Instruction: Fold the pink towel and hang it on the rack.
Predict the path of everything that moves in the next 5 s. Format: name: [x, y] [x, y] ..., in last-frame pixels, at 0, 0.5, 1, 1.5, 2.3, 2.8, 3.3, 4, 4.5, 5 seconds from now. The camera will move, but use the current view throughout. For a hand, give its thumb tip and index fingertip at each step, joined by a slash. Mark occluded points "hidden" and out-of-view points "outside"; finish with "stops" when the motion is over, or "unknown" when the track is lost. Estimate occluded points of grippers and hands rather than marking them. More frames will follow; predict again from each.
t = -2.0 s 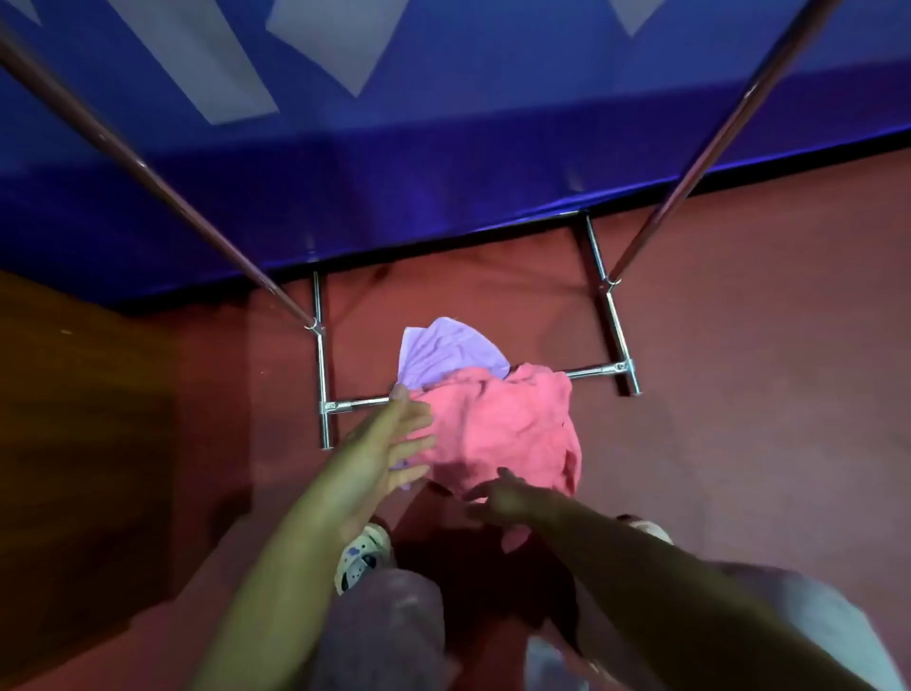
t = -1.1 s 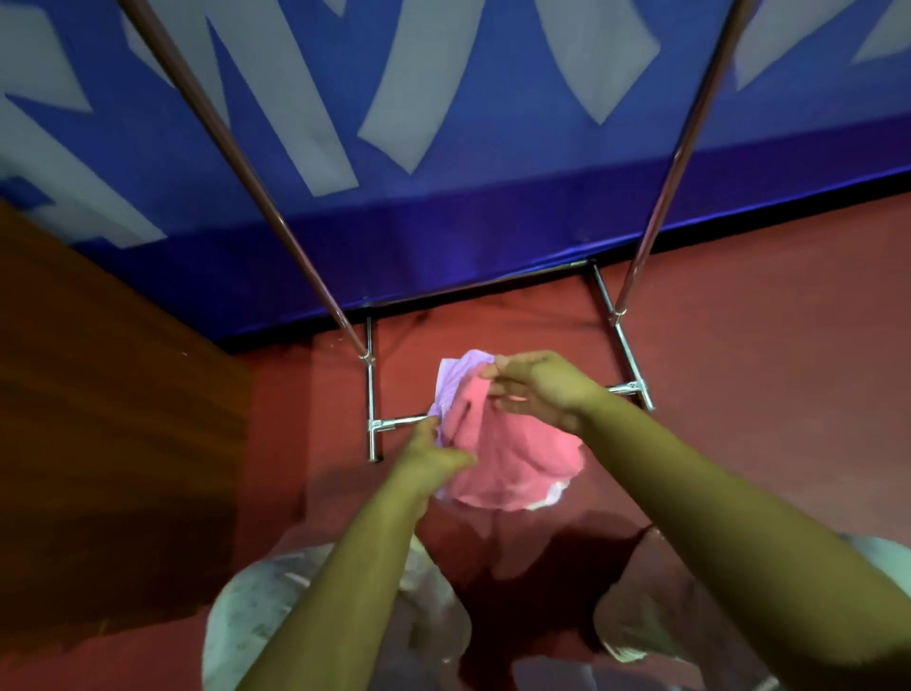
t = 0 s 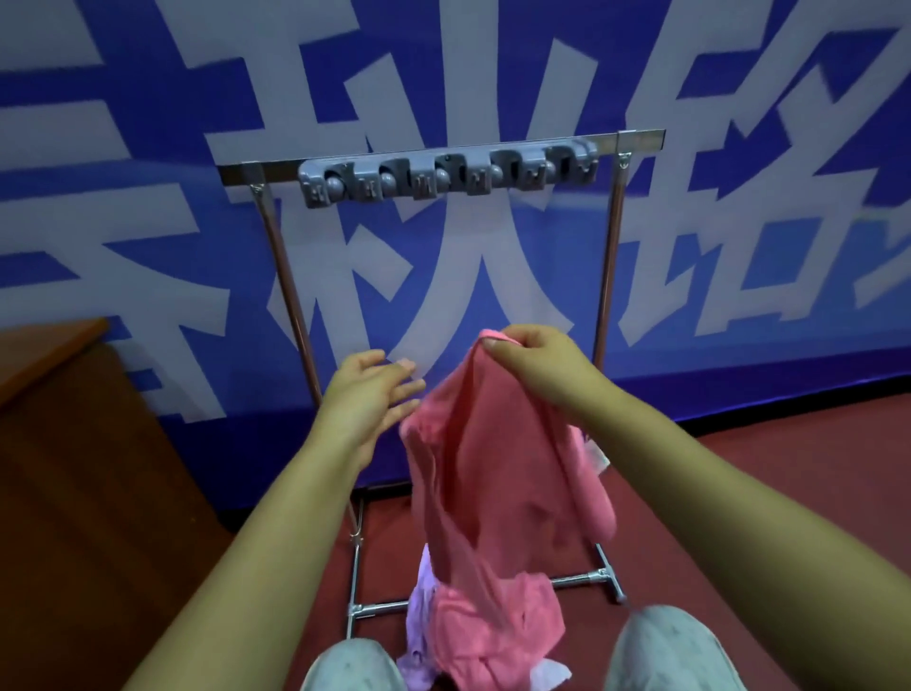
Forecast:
pink towel: [498, 470] [505, 466] [456, 486] [456, 452] [475, 459] [476, 470] [474, 455] [472, 455] [467, 454] [507, 402]
left hand: [410, 364]/[394, 353] [505, 459]/[448, 376] [458, 344]/[477, 354] [450, 372]/[445, 367] [326, 369]/[333, 371] [355, 369]/[355, 354] [457, 358]/[473, 333] [491, 345]/[472, 342] [479, 344]/[476, 345] [399, 384]/[411, 356]
right hand: [482, 332]/[489, 361] [493, 281]/[468, 271] [442, 375]/[450, 316] [488, 341]/[498, 354] [605, 336]/[614, 342] [562, 335]/[556, 343] [474, 331]/[468, 323] [476, 356]/[464, 343] [472, 343]/[465, 341] [552, 271]/[539, 276]

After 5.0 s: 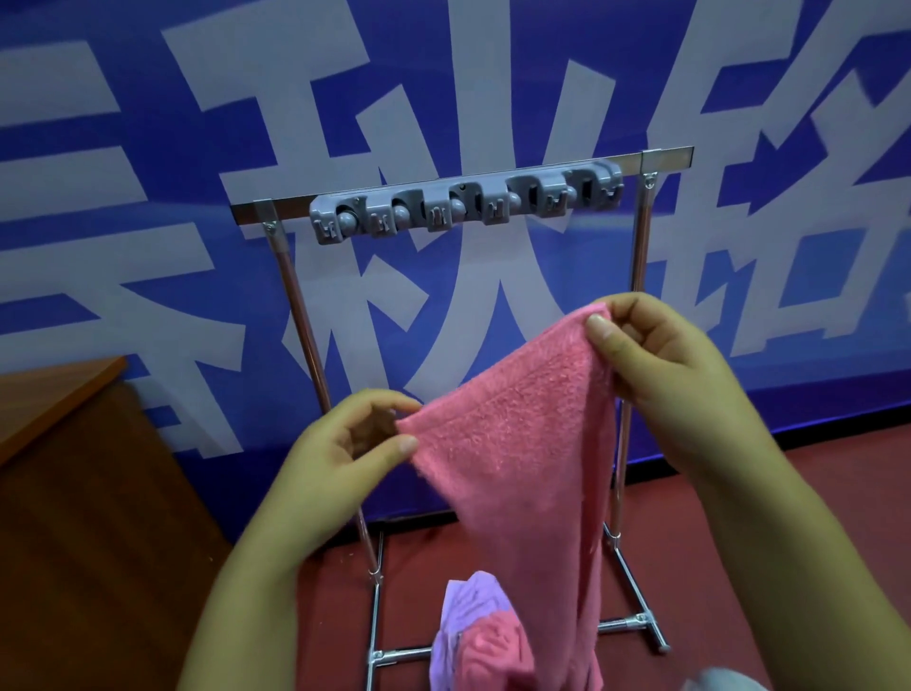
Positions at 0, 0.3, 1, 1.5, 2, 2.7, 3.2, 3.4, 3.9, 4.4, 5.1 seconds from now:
pink towel: [538, 470] [549, 474] [496, 502] [511, 514] [496, 520] [507, 517] [523, 526] [527, 525] [493, 512] [491, 507] [489, 476]
left hand: [415, 445]/[428, 415] [399, 372]/[412, 323] [422, 385]/[452, 347] [474, 363]/[477, 360] [495, 384]/[488, 380] [494, 391]/[472, 392] [480, 463]/[470, 410] [482, 472]/[482, 450] [449, 353]/[427, 296] [456, 344]/[471, 314] [471, 279]/[487, 261]
right hand: [585, 317]/[571, 324] [626, 289]/[615, 289] [521, 326]/[525, 338] [477, 357]/[470, 350] [491, 378]/[471, 375] [494, 407]/[485, 391] [522, 384]/[505, 378] [528, 384]/[510, 379] [520, 341]/[512, 337] [490, 319]/[482, 301] [487, 527]/[479, 498]

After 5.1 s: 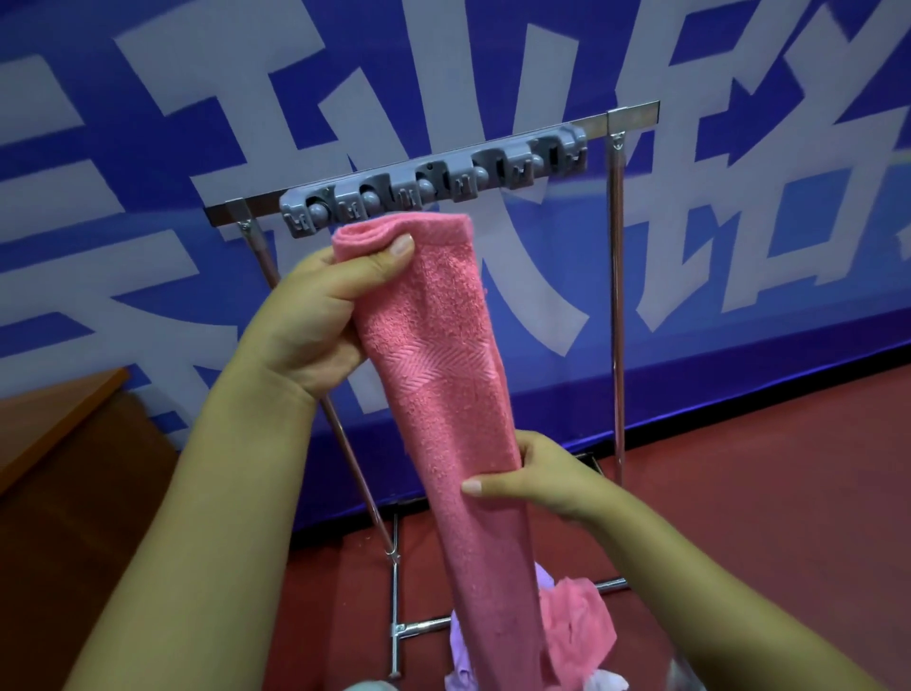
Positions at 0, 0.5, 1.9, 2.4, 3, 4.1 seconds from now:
pink towel: [458, 442] [424, 392] [455, 369] [464, 415] [462, 408] [439, 382]
left hand: [414, 254]/[433, 236] [377, 150]/[394, 142] [378, 342]/[414, 358] [445, 408]/[476, 373] [464, 312]/[457, 298] [466, 455]/[461, 410]
right hand: [467, 492]/[459, 466] [454, 502]/[434, 472] [464, 234]/[420, 241] [451, 220]/[421, 241] [521, 194]/[412, 279] [400, 190]/[374, 197]

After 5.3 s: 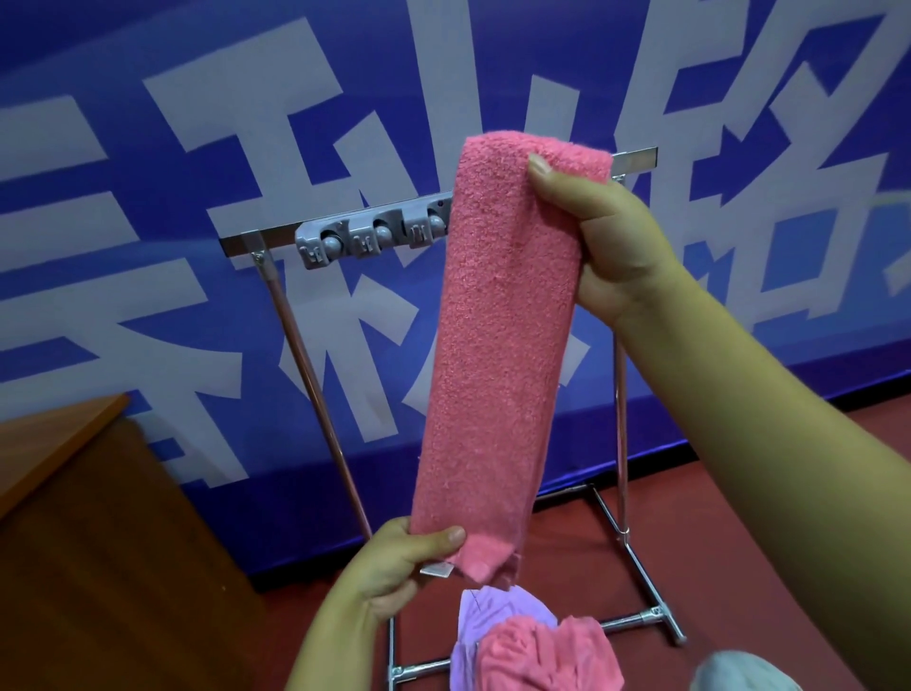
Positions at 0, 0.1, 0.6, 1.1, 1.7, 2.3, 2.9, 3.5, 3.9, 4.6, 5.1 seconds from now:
pink towel: [498, 356] [501, 356] [520, 342] [487, 352] [451, 397] [418, 348] [385, 310] [322, 274] [260, 270] [276, 252] [312, 264]
left hand: [477, 553]/[475, 539] [477, 561]/[476, 543] [475, 549]/[469, 538] [324, 401]/[315, 372] [408, 268]/[428, 241] [327, 203]/[331, 208] [276, 132]/[300, 117] [102, 256]/[129, 239] [242, 388]/[253, 383] [266, 281]/[255, 260] [259, 215]/[281, 193]
right hand: [521, 171]/[505, 169] [524, 167]/[507, 165] [546, 158]/[532, 150] [658, 268]/[625, 255] [593, 498]/[570, 502] [508, 455]/[475, 449] [513, 394]/[470, 399] [446, 254]/[435, 241] [277, 138]/[238, 169] [295, 138]/[283, 154] [371, 299]/[357, 280]

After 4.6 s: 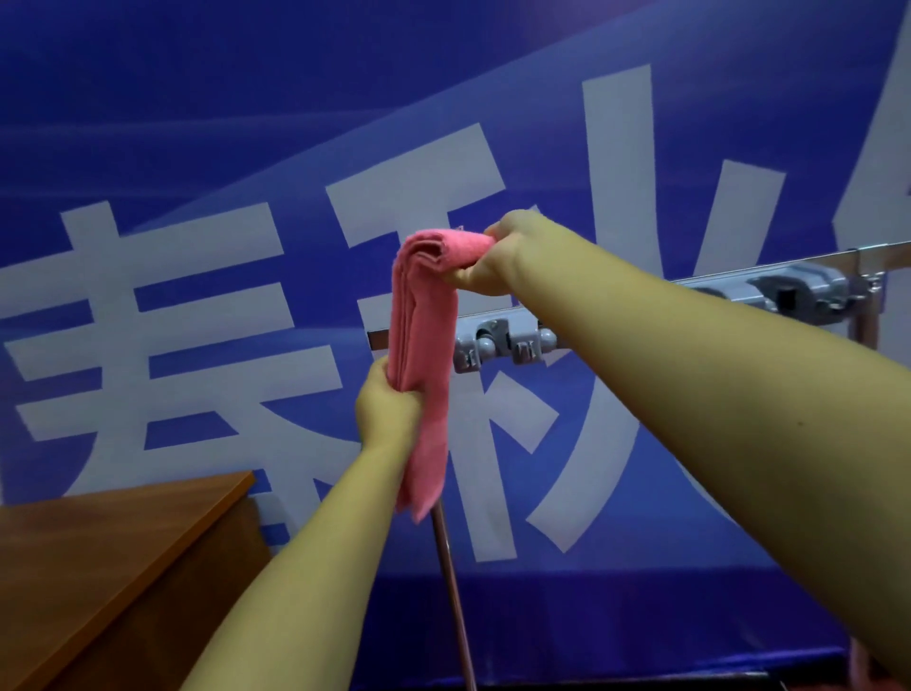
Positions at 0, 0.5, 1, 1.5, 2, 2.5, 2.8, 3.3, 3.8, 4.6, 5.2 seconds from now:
pink towel: [424, 349] [467, 360] [456, 373] [459, 379] [471, 425] stops
left hand: [418, 386]/[408, 361] [424, 316]/[444, 291] [426, 315]/[460, 305] [434, 331]/[459, 318] [448, 386]/[467, 345] [455, 368]/[486, 340] [468, 394]/[485, 328] outside outside outside outside
right hand: [479, 238]/[460, 254] [546, 425]/[524, 395] [532, 441]/[520, 419] [536, 431]/[529, 417] [513, 456]/[506, 442] [518, 464]/[517, 464] [559, 519]/[556, 530] outside outside outside outside/[768, 655]

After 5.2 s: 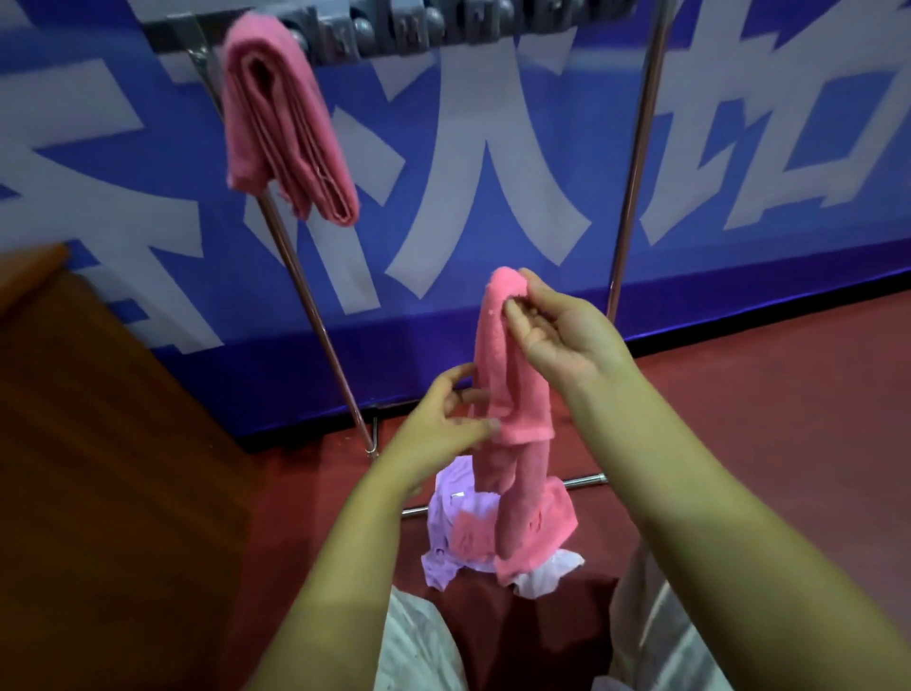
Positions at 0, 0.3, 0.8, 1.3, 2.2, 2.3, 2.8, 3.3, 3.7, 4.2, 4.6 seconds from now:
pink towel: [512, 413] [551, 415] [518, 387] [519, 420] [540, 365] [536, 363] [490, 360] [528, 353] [536, 373] [505, 373] [499, 367]
left hand: [496, 424]/[481, 369] [505, 385]/[507, 372] [476, 242]/[507, 225] [546, 355]/[516, 304] [374, 358]/[382, 344] [355, 317]/[368, 308] [295, 224]/[305, 228] [452, 227]/[448, 233] [502, 241]/[500, 233] [476, 246]/[498, 230] [484, 241]/[468, 201]
right hand: [520, 289]/[504, 268] [547, 266]/[536, 247] [500, 271]/[542, 190] [476, 239]/[478, 263] [650, 196]/[640, 195] [653, 203]/[638, 205] [688, 174]/[669, 179] [523, 190]/[515, 201] [504, 213]/[498, 198] [480, 255]/[478, 209] [499, 242]/[489, 226]

